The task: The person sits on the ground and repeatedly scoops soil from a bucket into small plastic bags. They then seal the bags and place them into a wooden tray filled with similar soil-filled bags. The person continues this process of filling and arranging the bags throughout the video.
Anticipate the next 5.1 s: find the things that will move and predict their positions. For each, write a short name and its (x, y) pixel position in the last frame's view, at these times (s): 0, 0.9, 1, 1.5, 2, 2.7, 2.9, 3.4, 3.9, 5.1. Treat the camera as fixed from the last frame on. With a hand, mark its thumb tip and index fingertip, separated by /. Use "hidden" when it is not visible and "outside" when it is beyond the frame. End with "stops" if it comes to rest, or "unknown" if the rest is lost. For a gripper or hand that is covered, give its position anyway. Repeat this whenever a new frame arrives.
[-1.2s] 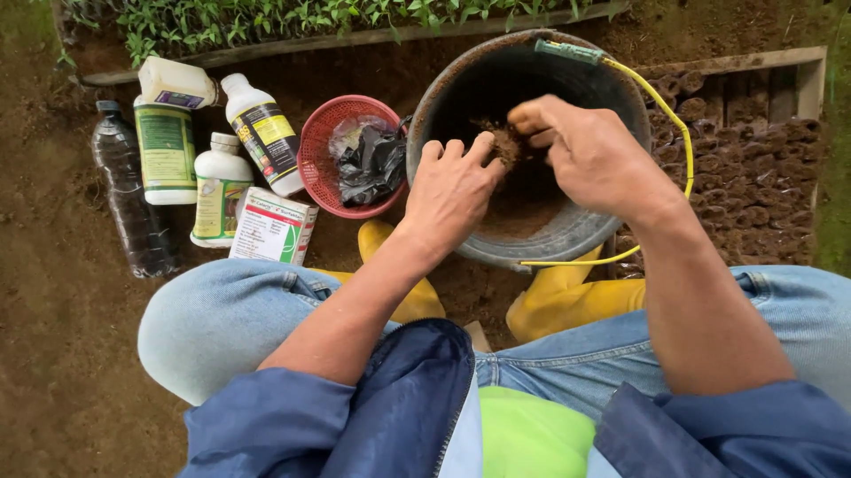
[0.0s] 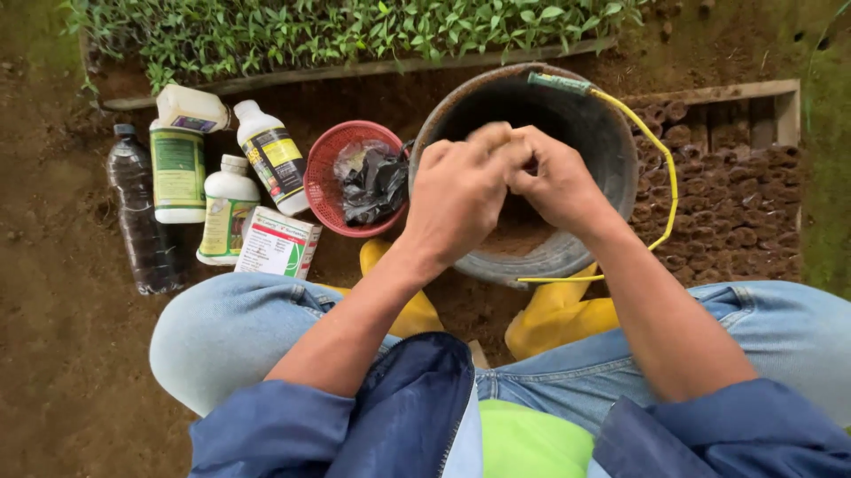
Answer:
small plastic soil bag: (512, 165) (531, 136) (532, 139) (547, 150) (496, 141) (469, 142) (458, 127) (467, 134) (486, 144) (517, 171)
handful of brown soil: hidden hidden hidden hidden hidden hidden hidden hidden (534, 201) (569, 122)
left hand: (503, 164)/(514, 151) (511, 84)/(560, 133) (517, 80)/(563, 143) (520, 89)/(558, 145) (473, 86)/(512, 137) (446, 90)/(479, 142) (422, 83)/(487, 117) (432, 80)/(496, 121) (465, 97)/(512, 135) (501, 133)/(533, 169)
right hand: (501, 174)/(489, 138) (561, 149)/(562, 91) (640, 144)/(622, 82) (640, 155)/(595, 98) (581, 140)/(523, 97) (533, 147)/(487, 112) (511, 169)/(503, 159) (461, 235)/(473, 226) (532, 201)/(526, 194) (591, 63)/(569, 103)

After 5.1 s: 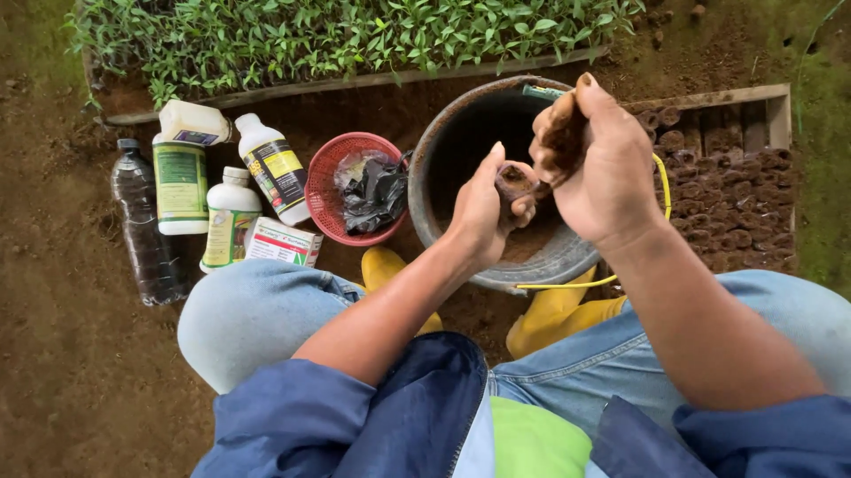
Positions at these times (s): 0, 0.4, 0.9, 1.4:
small plastic soil bag: (515, 182) (516, 193) (514, 200) (496, 177)
handful of brown soil: (564, 137) (548, 160) hidden hidden
left hand: (499, 145)/(531, 180) (519, 150)/(522, 180) (520, 160)/(528, 184) (483, 123)/(499, 163)
right hand: (584, 81)/(563, 119) (565, 96)/(548, 148) (568, 128)/(525, 165) (533, 177)/(505, 138)

